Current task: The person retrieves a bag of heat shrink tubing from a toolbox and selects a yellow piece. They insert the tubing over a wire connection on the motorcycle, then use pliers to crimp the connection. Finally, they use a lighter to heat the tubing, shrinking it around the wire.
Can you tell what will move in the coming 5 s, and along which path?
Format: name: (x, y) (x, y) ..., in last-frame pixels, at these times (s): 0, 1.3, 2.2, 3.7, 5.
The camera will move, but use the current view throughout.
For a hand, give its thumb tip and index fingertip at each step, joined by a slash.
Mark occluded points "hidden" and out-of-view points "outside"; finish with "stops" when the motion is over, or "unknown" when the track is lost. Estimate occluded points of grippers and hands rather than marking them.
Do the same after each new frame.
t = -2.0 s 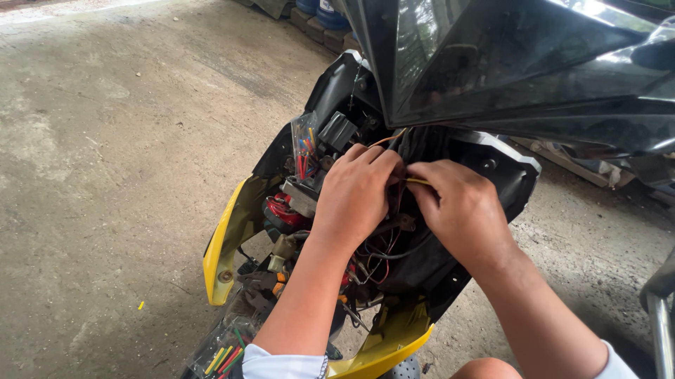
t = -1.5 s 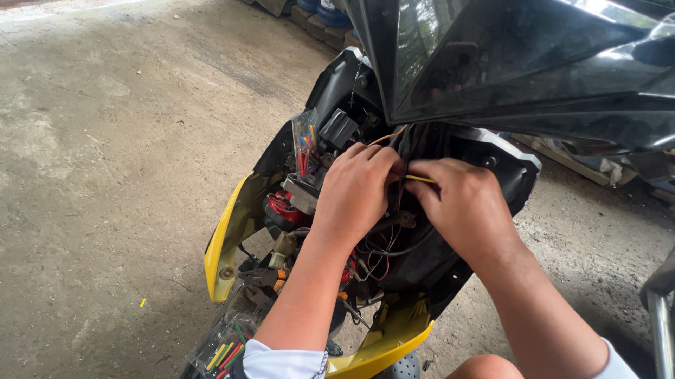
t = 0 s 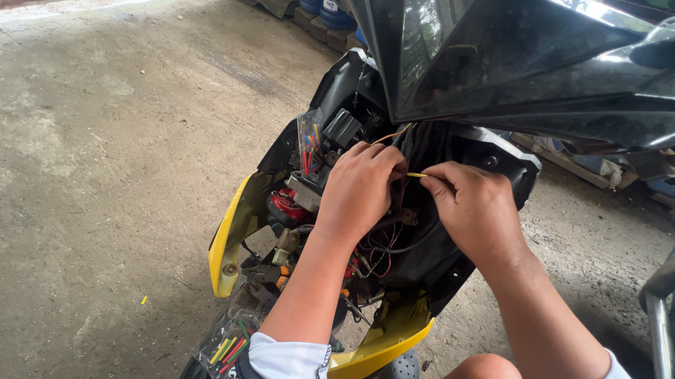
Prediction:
yellow heat shrink tube piece: (417, 175) (411, 173) (411, 172) hidden (397, 174)
left hand: (393, 170)/(395, 169) (391, 176)/(404, 147) (388, 176)/(401, 136) (384, 171)/(402, 114) (384, 172)/(390, 111)
right hand: (425, 180)/(427, 173) (419, 183)/(424, 173) (424, 177)/(428, 169) (406, 177)/(411, 170) (399, 183)/(400, 169)

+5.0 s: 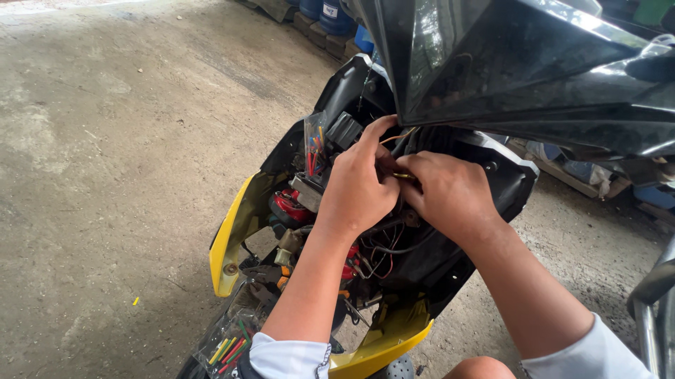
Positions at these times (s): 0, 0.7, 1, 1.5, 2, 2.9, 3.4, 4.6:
yellow heat shrink tube piece: (402, 176) (405, 174) (405, 175) (403, 176) hidden hidden (417, 171) (417, 171)
left hand: (389, 173)/(396, 114) (394, 177)/(409, 146) (398, 181)/(412, 143) (402, 182)/(406, 166) (404, 176)/(404, 170) (397, 173)/(406, 167) (341, 178)/(349, 153) (256, 304)/(253, 290)
right hand: (403, 185)/(403, 171) (422, 180)/(423, 163) (419, 186)/(422, 173) (421, 181)/(422, 173) (443, 185)/(439, 179) (399, 314)/(393, 300) (438, 245)/(435, 229) (445, 254)/(443, 242)

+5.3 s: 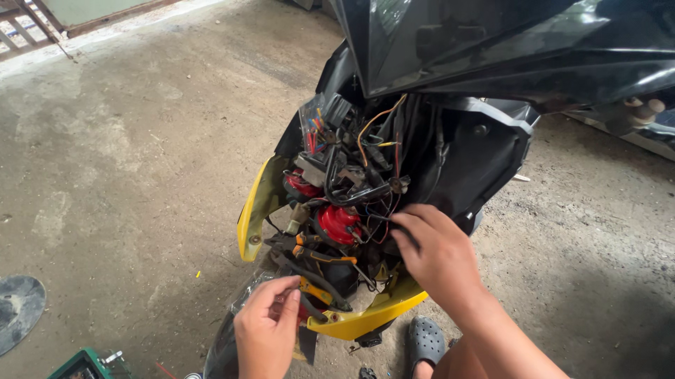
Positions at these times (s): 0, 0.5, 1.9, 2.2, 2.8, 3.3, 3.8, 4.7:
gray sleeved cable: (436, 189) (460, 182) hidden hidden hidden hidden (415, 195) (432, 199)
left hand: (296, 292)/(295, 279) (304, 296)/(304, 283) (388, 150)/(386, 144) (389, 148)/(387, 143) (388, 147)/(388, 147) (391, 152)/(391, 145) (390, 151)/(391, 146) (389, 157)/(388, 151)
right hand: (396, 234)/(396, 217) (407, 223)/(413, 214) (402, 170)/(415, 163) (406, 159)/(411, 156) (402, 159)/(404, 156) (403, 158)/(407, 150) (412, 155)/(397, 142) (408, 154)/(415, 154)

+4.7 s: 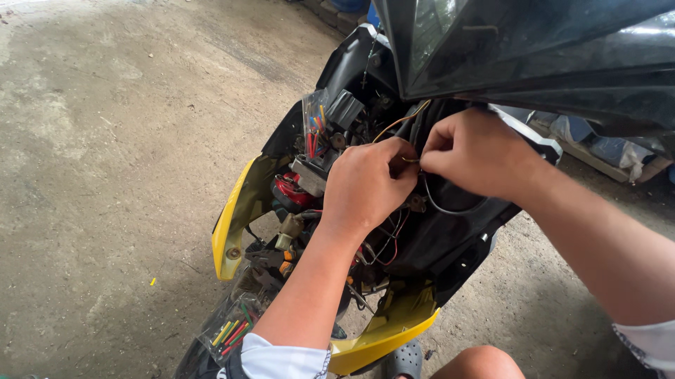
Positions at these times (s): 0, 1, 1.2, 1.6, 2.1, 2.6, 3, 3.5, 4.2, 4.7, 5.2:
orange and black pliers: (287, 262) (287, 262) (287, 262) (291, 259) (296, 255) (377, 290) (463, 326) (497, 211) (494, 190) (494, 185) (506, 199)
gray sleeved cable: (449, 212) (467, 211) stops
right hand: (427, 162)/(433, 163) (432, 242)/(428, 229) (380, 320)/(378, 302) (329, 311)/(324, 284) (325, 295)/(325, 280) (351, 330)/(355, 298) (514, 337)/(498, 330) (517, 239)/(549, 221) (522, 213)/(561, 213) (529, 196)/(540, 208) (531, 231)/(553, 203)

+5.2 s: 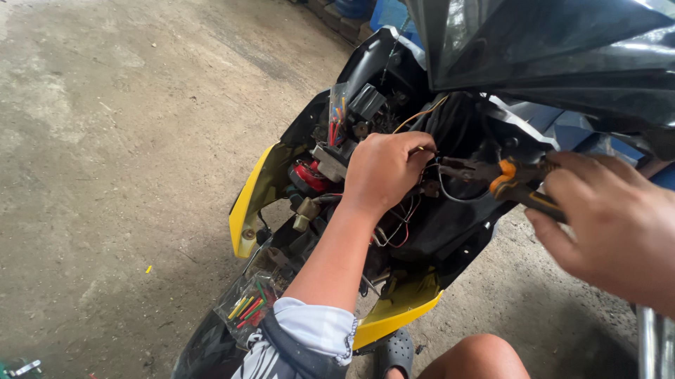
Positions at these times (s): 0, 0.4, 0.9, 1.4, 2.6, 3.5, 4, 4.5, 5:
orange and black pliers: (513, 181) (510, 166) (506, 167) (503, 168) (509, 168) (504, 170) (503, 171) (502, 170) (508, 182)
right hand: (531, 212)/(550, 188) (523, 193)/(551, 174) (523, 189)/(549, 174) (521, 193)/(546, 174) (530, 191)/(553, 186) (515, 203)/(547, 185) (516, 200)/(548, 184) (516, 199)/(545, 186) (519, 188)/(536, 198)

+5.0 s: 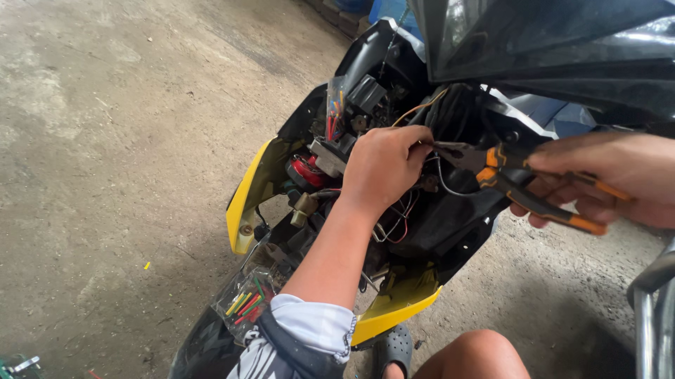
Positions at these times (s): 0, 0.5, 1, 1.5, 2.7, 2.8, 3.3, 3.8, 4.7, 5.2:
orange and black pliers: (508, 173) (509, 150) (506, 134) (503, 143) (505, 148) (503, 147) (495, 176) (506, 186) (523, 231) (519, 222)
left hand: (429, 143)/(428, 139) (426, 142)/(424, 140) (427, 145)/(427, 139) (427, 144)/(426, 140) (425, 141)/(425, 137) (425, 140)/(426, 136) (423, 139)/(425, 136) (434, 129)/(434, 129) (424, 129)/(414, 119) (415, 125)/(414, 125)
right hand: (520, 179)/(536, 188) (539, 166)/(560, 178) (536, 157)/(554, 161) (529, 162)/(540, 154) (541, 164)/(547, 165) (541, 164)/(547, 165) (523, 175)/(527, 189) (538, 189)/(535, 202) (553, 238)/(557, 258) (548, 234)/(546, 249)

